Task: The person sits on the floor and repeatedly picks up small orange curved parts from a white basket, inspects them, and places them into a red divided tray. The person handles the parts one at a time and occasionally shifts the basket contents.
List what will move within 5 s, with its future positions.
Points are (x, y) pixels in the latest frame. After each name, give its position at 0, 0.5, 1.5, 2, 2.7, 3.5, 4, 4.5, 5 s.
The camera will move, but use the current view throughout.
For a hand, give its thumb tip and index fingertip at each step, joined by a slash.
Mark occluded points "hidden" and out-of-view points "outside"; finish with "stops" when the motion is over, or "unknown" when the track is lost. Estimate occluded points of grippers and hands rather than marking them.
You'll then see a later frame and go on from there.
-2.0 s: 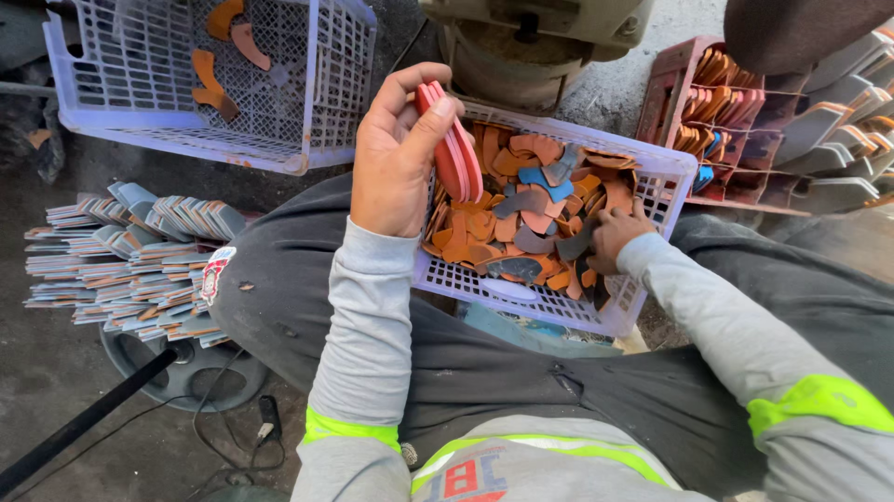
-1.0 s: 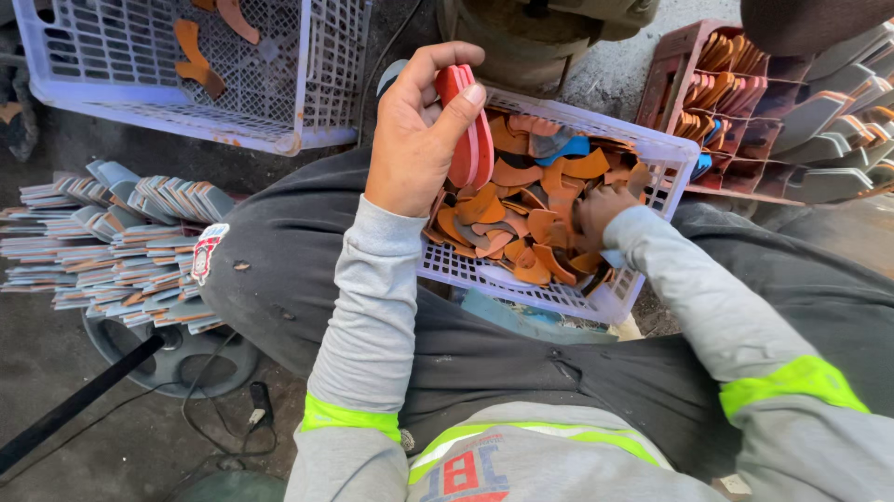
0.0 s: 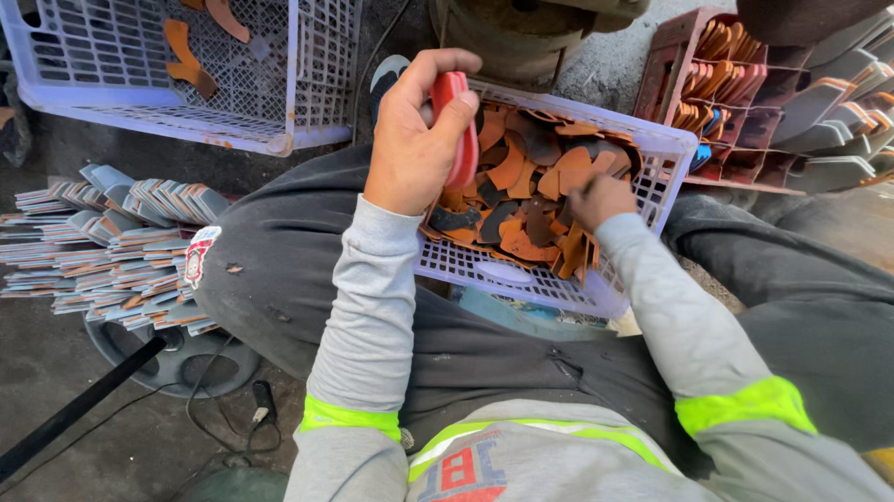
stack of pink curved parts: (458, 130) (428, 135) (492, 129) (515, 126) (526, 137) hidden hidden hidden hidden
white plastic basket of parts: (542, 199) (543, 198) (556, 196) (563, 192) (553, 191) (543, 191) (544, 191) (542, 192) (534, 195)
left hand: (470, 100)/(472, 67) (433, 93)/(447, 72) (537, 141)/(533, 142) (542, 124)/(532, 120) (554, 133)/(543, 130) (551, 162)/(505, 161) (520, 157)/(498, 156) (550, 170)/(534, 135) (558, 212)/(544, 189)
right hand: (567, 185)/(591, 182) (565, 183)/(630, 168) (594, 156)/(637, 171) (515, 191)/(504, 187) (608, 151)/(656, 167) (573, 164)/(566, 166) (503, 202)/(556, 160) (580, 179)/(578, 171) (576, 230)/(582, 228)

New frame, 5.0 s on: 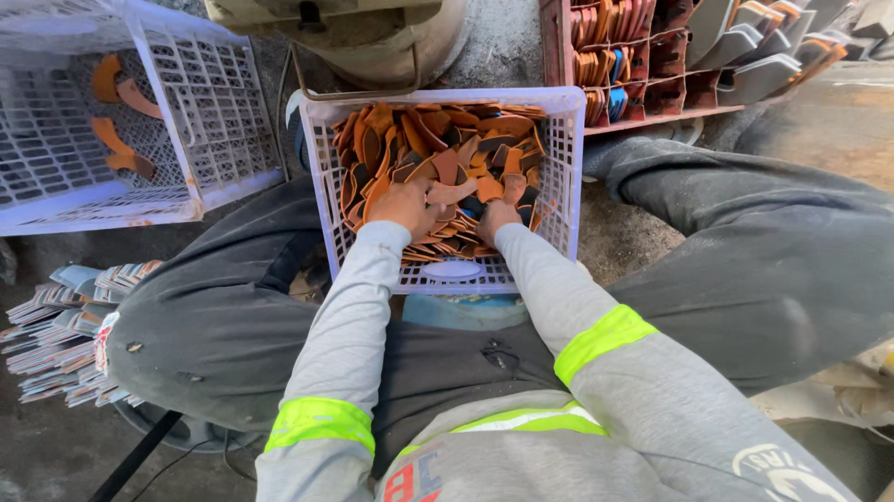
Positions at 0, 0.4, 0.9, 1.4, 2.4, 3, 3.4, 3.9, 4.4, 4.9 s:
stack of pink curved parts: hidden (428, 189) (400, 205) (395, 200) (403, 179) (392, 184) (385, 221) (420, 275) (414, 264) (408, 252)
orange curved part: hidden hidden (428, 165) (423, 161) (419, 161) (411, 160) (413, 171) (433, 189) (458, 222) (437, 219)
orange curved part: hidden hidden hidden hidden hidden (470, 161) (456, 176) (452, 208) (467, 218) (444, 218)
left hand: (442, 208)/(427, 188) (445, 198)/(443, 175) (429, 173)/(438, 164) (427, 170)/(434, 167) (426, 178)/(429, 173) (417, 180)/(421, 177) (421, 190)/(431, 178) (445, 221)/(460, 199) (449, 220)/(460, 197) (422, 193)/(439, 169)
right hand: (475, 218)/(485, 214) (471, 168)/(474, 161) (475, 187)/(471, 189) (465, 228)/(458, 218) (452, 202)/(452, 197) (487, 158)/(484, 148) (489, 190)/(490, 182) (473, 269)/(464, 233) (466, 270)/(484, 250) (445, 270)/(452, 238)

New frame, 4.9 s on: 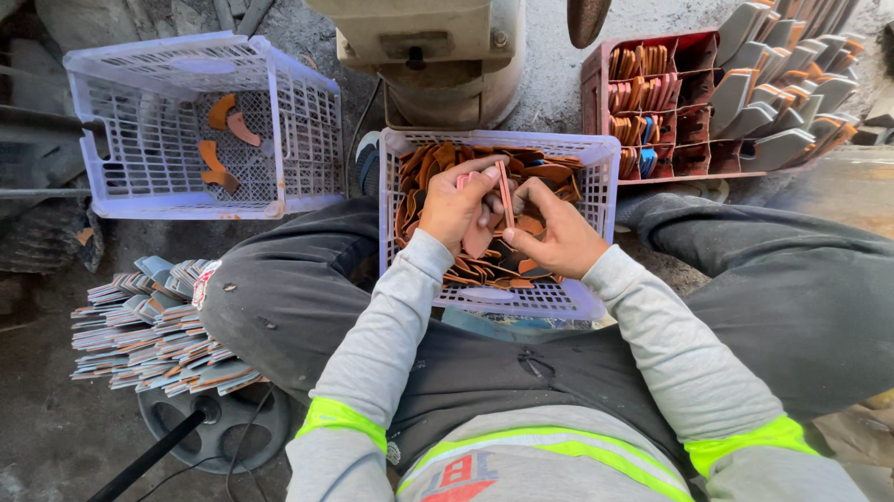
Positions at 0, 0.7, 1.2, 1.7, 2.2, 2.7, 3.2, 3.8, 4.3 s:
orange curved part: (503, 194) (513, 185) (524, 182) (518, 184) (524, 184) (498, 180) (507, 181) (529, 169) (494, 176)
orange curved part: (508, 194) (518, 186) (530, 182) (549, 160) (534, 176) (504, 178) (511, 181) (535, 168) (499, 176)
left hand: (494, 171)/(506, 159) (502, 177)/(519, 154) (489, 164)/(497, 158) (484, 162)/(490, 158) (487, 162)/(499, 163) (464, 151)/(480, 137) (474, 150)/(486, 141) (480, 156)/(496, 162) (464, 146)/(483, 136)
right hand: (506, 233)/(514, 209) (513, 232)/(523, 212) (553, 184)/(552, 178) (560, 172)/(567, 165) (539, 182)/(535, 166) (508, 218)/(517, 187) (518, 204)/(534, 184) (543, 166)/(555, 150) (507, 205)/(513, 171)

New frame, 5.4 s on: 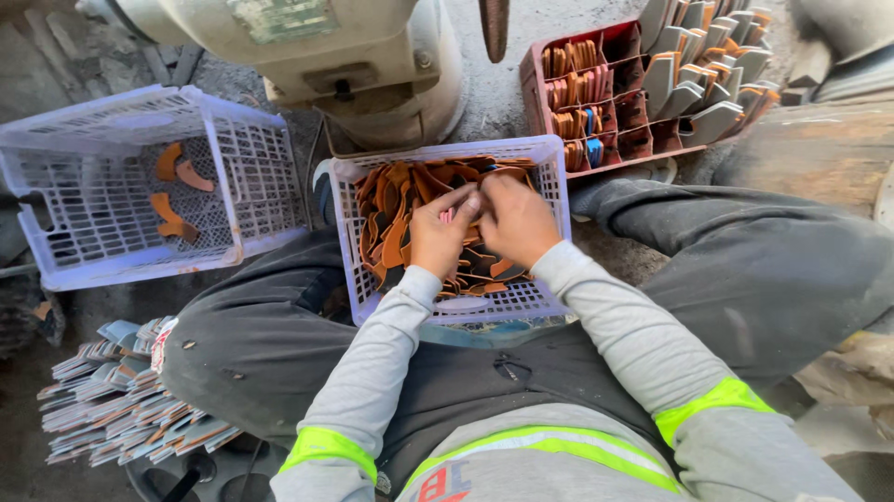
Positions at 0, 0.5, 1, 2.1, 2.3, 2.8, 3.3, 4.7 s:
stack of pink curved parts: (447, 218) (463, 213) (468, 208) (453, 233) (431, 223) (442, 216) (397, 203) (376, 201)
left hand: (477, 201)/(470, 183) (493, 205)/(488, 199) (499, 199)/(490, 196) (449, 170)/(473, 182) (386, 165)/(438, 167) (430, 182)/(438, 168) (371, 166)/(377, 158) (387, 172)/(396, 163)
right hand: (486, 197)/(495, 190) (637, 108)/(652, 112) (619, 110)/(635, 111) (609, 102)/(627, 91) (524, 134)/(539, 122) (475, 232)/(479, 223) (511, 169)/(514, 163) (450, 241)/(452, 233)

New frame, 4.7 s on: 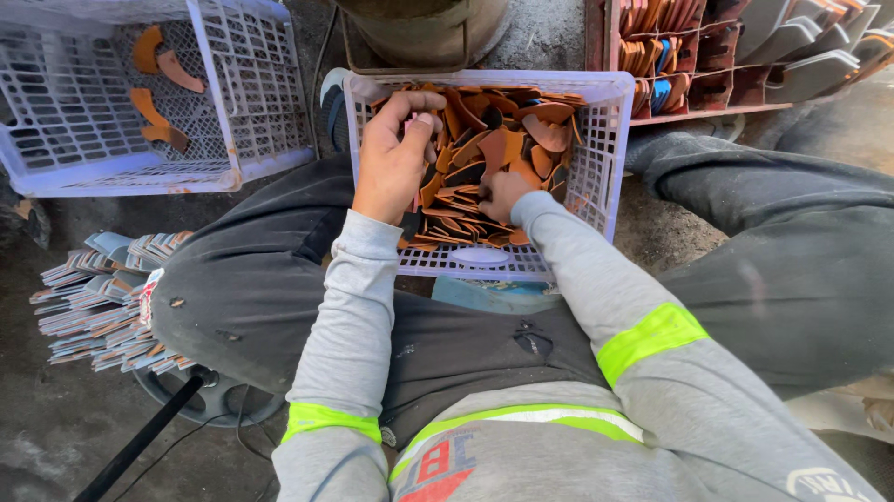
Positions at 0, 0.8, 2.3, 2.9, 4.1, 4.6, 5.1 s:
stack of pink curved parts: (411, 153) hidden (483, 213) (471, 209) (451, 195) (422, 184) (405, 165)
pair of orange curved parts: hidden (488, 167) (522, 145) (503, 141) (490, 149) (444, 134) (435, 134)
left hand: (429, 117)/(441, 105) (433, 141)/(440, 134) (490, 131)/(503, 119) (477, 125)/(481, 98) (470, 126)/(472, 92) (431, 111)/(422, 83) (425, 112)/(416, 86)
right hand: (483, 195)/(485, 184) (512, 178)/(511, 162) (535, 171)/(541, 148) (515, 188)/(529, 164) (507, 202)/(511, 157) (514, 191)/(511, 171) (472, 189)/(467, 181)

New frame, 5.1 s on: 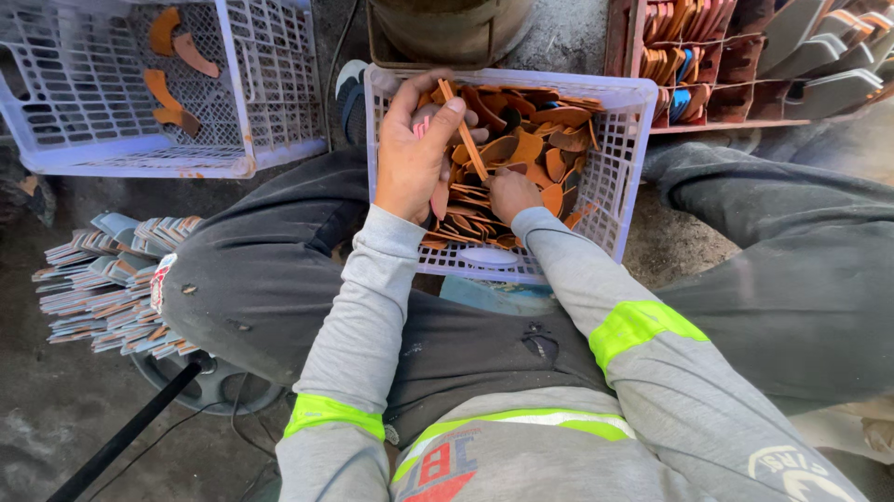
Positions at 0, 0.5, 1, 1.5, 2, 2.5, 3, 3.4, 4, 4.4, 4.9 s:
stack of pink curved parts: (432, 160) hidden hidden hidden hidden hidden (471, 223) (468, 215) (397, 196) (387, 196) (398, 213)
pair of orange curved parts: (464, 131) (452, 130) (359, 103) (410, 133) (444, 158) (463, 146) (487, 169) (480, 167) (377, 126) (377, 123) (398, 137)
orange curved part: hidden (497, 139) (400, 93) (432, 145) (459, 179) (473, 184) (492, 189) (486, 184) (402, 166) (398, 163) (411, 177)
brown curved part: hidden hidden hidden hidden hidden (504, 163) (532, 151) (539, 144) (451, 117) (447, 120) (463, 142)
brown curved part: hidden hidden hidden (533, 159) (495, 125) (563, 131) (539, 151) (551, 141) (458, 111) (453, 114) (469, 136)
left hand: (457, 107)/(448, 81) (484, 120)/(464, 116) (387, 82)/(382, 92) (422, 126)/(407, 124) (453, 161)/(443, 148) (495, 143)/(489, 149) (522, 145)/(529, 139) (514, 136)/(516, 139) (414, 97)/(421, 93) (412, 100)/(418, 93) (436, 124)/(441, 119)
right hand: (490, 188)/(484, 181) (523, 157)/(522, 152) (516, 193)/(513, 168) (543, 158)/(539, 153) (491, 128)/(501, 124) (543, 165)/(563, 129) (548, 180)/(534, 142) (557, 164)/(548, 148) (546, 129)/(527, 113) (474, 150)/(478, 135) (546, 140)/(551, 128)

